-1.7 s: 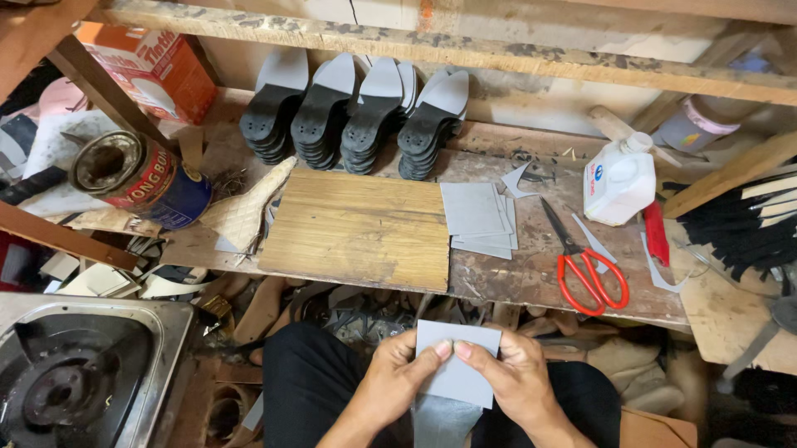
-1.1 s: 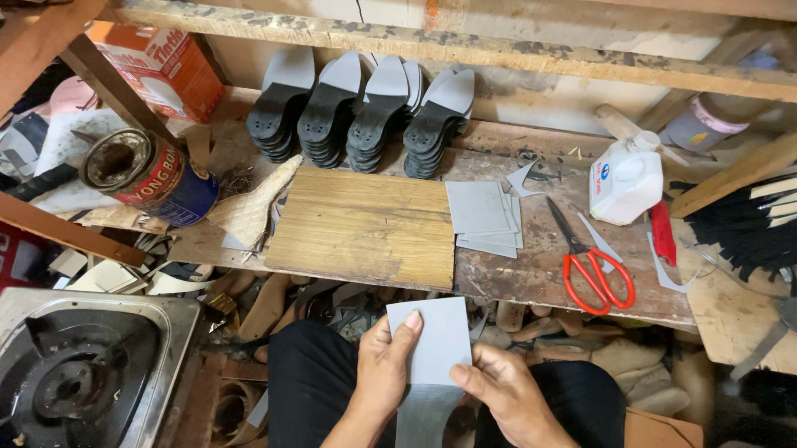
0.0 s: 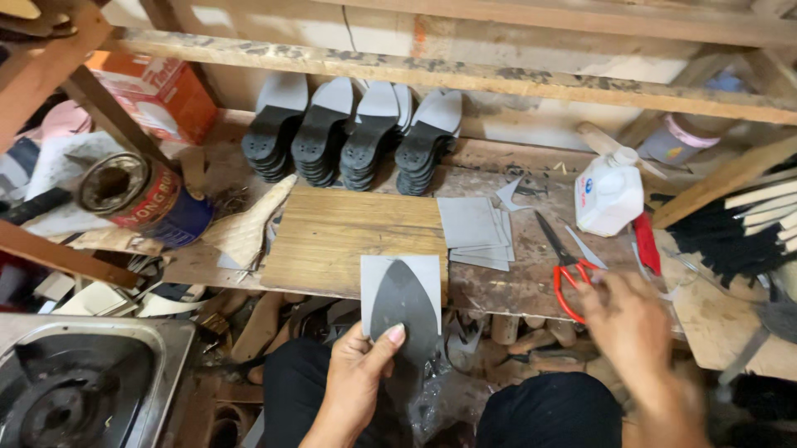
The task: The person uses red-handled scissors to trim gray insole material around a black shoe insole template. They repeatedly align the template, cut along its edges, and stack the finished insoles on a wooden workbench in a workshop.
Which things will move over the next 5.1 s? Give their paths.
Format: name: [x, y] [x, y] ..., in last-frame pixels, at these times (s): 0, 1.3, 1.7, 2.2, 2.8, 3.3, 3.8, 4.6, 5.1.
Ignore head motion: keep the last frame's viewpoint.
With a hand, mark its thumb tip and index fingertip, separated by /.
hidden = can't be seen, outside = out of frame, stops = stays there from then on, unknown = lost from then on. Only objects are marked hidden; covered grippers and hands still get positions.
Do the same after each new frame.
black insole with gray toe piece: [405, 333] [414, 340] [422, 353] [415, 353] [420, 367] [423, 371] [422, 377] [401, 383] [393, 361]
red-handled scissors: [569, 263] [463, 403] [468, 401] [471, 411] [466, 405] [468, 394] [473, 386] [484, 405] [502, 416]
left hand: [398, 330]/[401, 333] [403, 326]/[402, 306] [414, 332]/[414, 314] [406, 336]/[408, 313] [414, 355]/[417, 326] [415, 363]/[421, 336] [419, 373]/[426, 347] [396, 384]/[409, 359] [394, 355]/[416, 292]
right hand: [579, 283]/[600, 275] [453, 402]/[446, 419] [462, 423]/[458, 410] [474, 440]/[471, 435] [466, 431]/[458, 426] [470, 419]/[456, 415] [477, 407]/[462, 416] [494, 434]/[482, 433] outside/[506, 447]

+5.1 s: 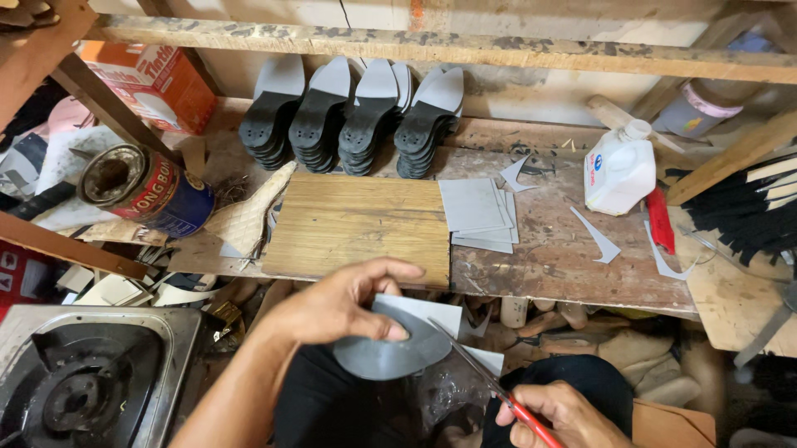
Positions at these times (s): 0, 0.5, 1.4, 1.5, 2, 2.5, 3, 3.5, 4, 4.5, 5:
black insole with gray toe piece: [396, 346] [404, 263] [386, 280] [389, 281] [402, 293] [395, 298] [383, 351] [426, 372] [461, 389] [456, 369] [386, 271]
red-handled scissors: [508, 398] [502, 353] [478, 377] [481, 383] [483, 385] [489, 397] [532, 388] [579, 256] stops
left hand: [397, 339]/[418, 277] [443, 332]/[438, 313] [404, 307]/[405, 286] [406, 311]/[405, 287] [418, 334]/[419, 307] [409, 344]/[411, 314] [397, 344]/[401, 315] [423, 365]/[431, 349] [436, 379]/[441, 334] [443, 441]/[460, 410] [394, 317]/[393, 283]
right hand: [515, 432]/[514, 430] [508, 369]/[494, 384] [488, 398]/[474, 402] [490, 409]/[479, 408] [488, 413]/[474, 403] [498, 428]/[493, 424] [566, 370]/[538, 374] [570, 274]/[592, 270] [491, 332]/[486, 336] [494, 326]/[487, 326] [495, 298]/[486, 284]

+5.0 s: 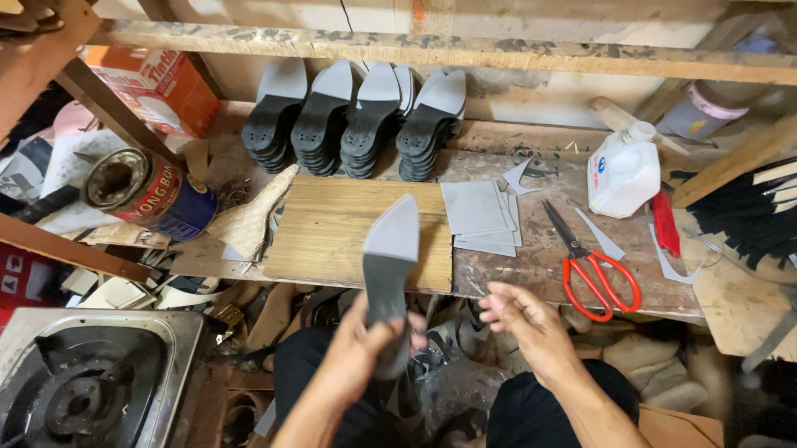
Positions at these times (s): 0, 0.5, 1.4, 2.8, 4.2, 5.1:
black insole with gray toe piece: [389, 274] [364, 242] [360, 230] stops
black insole: hidden hidden outside [400, 337] [429, 374] [415, 380]
left hand: [397, 320]/[395, 286] [385, 309]/[339, 259] [316, 44]/outside [400, 343]/[408, 319] [430, 378]/[437, 358] [411, 392]/[421, 373]
right hand: [498, 302]/[489, 288] [491, 326]/[486, 311] [493, 259]/[496, 254] [450, 234]/[486, 190] [449, 322]/[439, 302] [470, 226]/[475, 199]

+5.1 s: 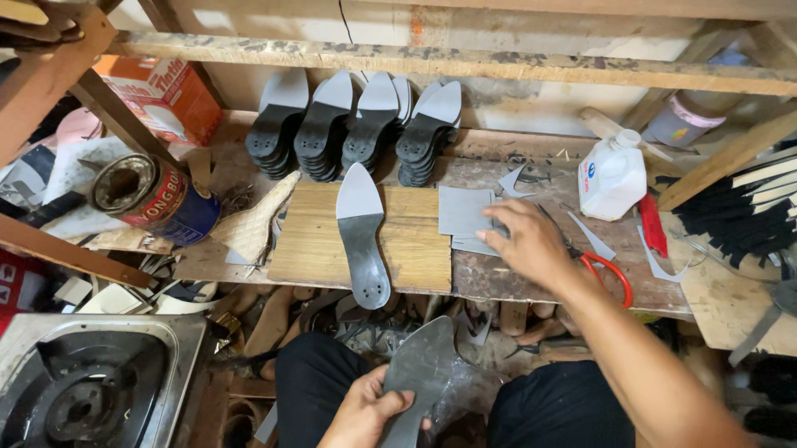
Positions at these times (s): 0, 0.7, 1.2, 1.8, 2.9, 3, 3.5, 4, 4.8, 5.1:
black insole: [415, 383] [418, 384] [417, 378] [416, 406] [425, 422] [425, 423] [425, 424] [427, 424] [431, 416] [439, 422]
gray square sheet: [464, 212] [468, 206] [514, 183] [488, 339] [462, 363] [462, 363] [462, 364] [460, 366] [461, 358] [469, 363]
left hand: [411, 396]/[420, 376] [409, 398]/[420, 374] [410, 385]/[420, 370] [422, 387]/[436, 371] [436, 406]/[445, 393] [437, 407]/[444, 392] [442, 398]/[446, 393] [436, 386]/[447, 388] [435, 380]/[446, 384] [442, 391]/[452, 389]
right hand: [468, 230]/[472, 203] [472, 220]/[473, 208] [543, 185]/[536, 172] [509, 323]/[499, 304] [476, 346]/[465, 328] [475, 346]/[465, 328] [475, 347]/[466, 329] [473, 346]/[465, 330] [473, 350]/[471, 342] [489, 342]/[483, 340]

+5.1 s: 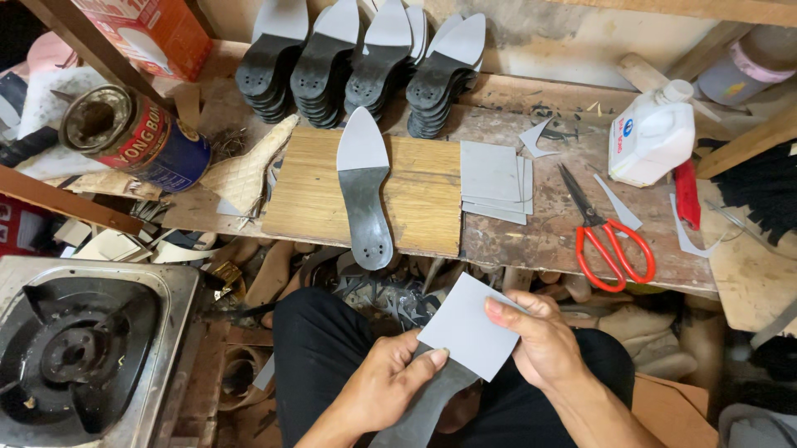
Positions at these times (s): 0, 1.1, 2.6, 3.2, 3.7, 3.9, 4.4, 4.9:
gray square sheet: [471, 327] [445, 321] [481, 339] [480, 342] [476, 341] [465, 329] [469, 343] [462, 322]
left hand: [441, 354]/[451, 352] [427, 344]/[437, 355] [440, 365]/[444, 364] [446, 364]/[447, 367] [440, 354]/[439, 368] [429, 346]/[435, 358] [434, 361]/[430, 377] [432, 345]/[443, 352]
right hand: [493, 307]/[486, 305] [472, 316]/[480, 309] [482, 305]/[479, 279] [481, 307]/[479, 282] [478, 311]/[477, 284] [519, 286]/[518, 265] [498, 320]/[492, 321] [463, 345]/[465, 319]

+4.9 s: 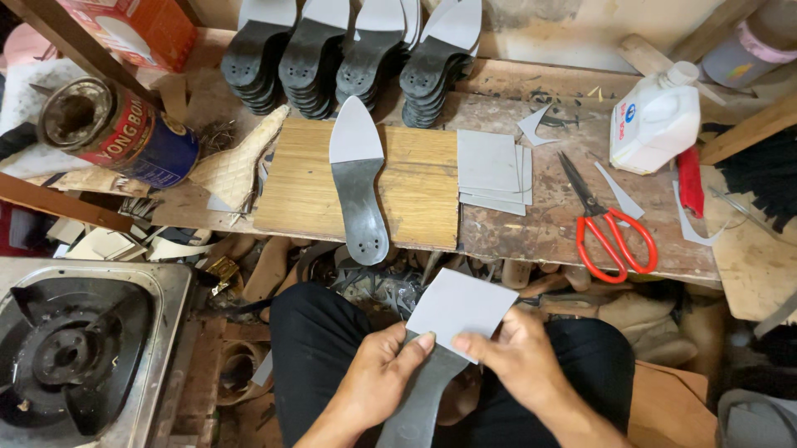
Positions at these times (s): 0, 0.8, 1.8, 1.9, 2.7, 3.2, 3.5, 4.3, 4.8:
red-handled scissors: [599, 214] [599, 214] [599, 214] [599, 214] [599, 214] [599, 214] [594, 213] [483, 397] [488, 395]
black insole: [430, 376] [453, 426] [442, 427] [447, 420] [449, 348] [428, 340] [418, 329] [424, 321] [429, 330]
gray square sheet: [461, 315] [465, 385] [445, 380] [455, 377] [443, 329] [401, 299] [394, 287] [403, 281] [413, 288]
left hand: [431, 339]/[442, 346] [444, 375]/[460, 369] [420, 373]/[429, 379] [422, 388]/[428, 396] [448, 382]/[441, 343] [399, 332]/[416, 324] [385, 316]/[407, 308] [397, 314]/[403, 293] [404, 317]/[413, 298]
right hand: [462, 338]/[464, 311] [480, 370]/[467, 363] [467, 404]/[461, 391] [475, 397]/[468, 382] [483, 353]/[474, 340] [603, 240]/[621, 222] [601, 242]/[618, 219] [479, 424]/[473, 398] [485, 422]/[477, 398]

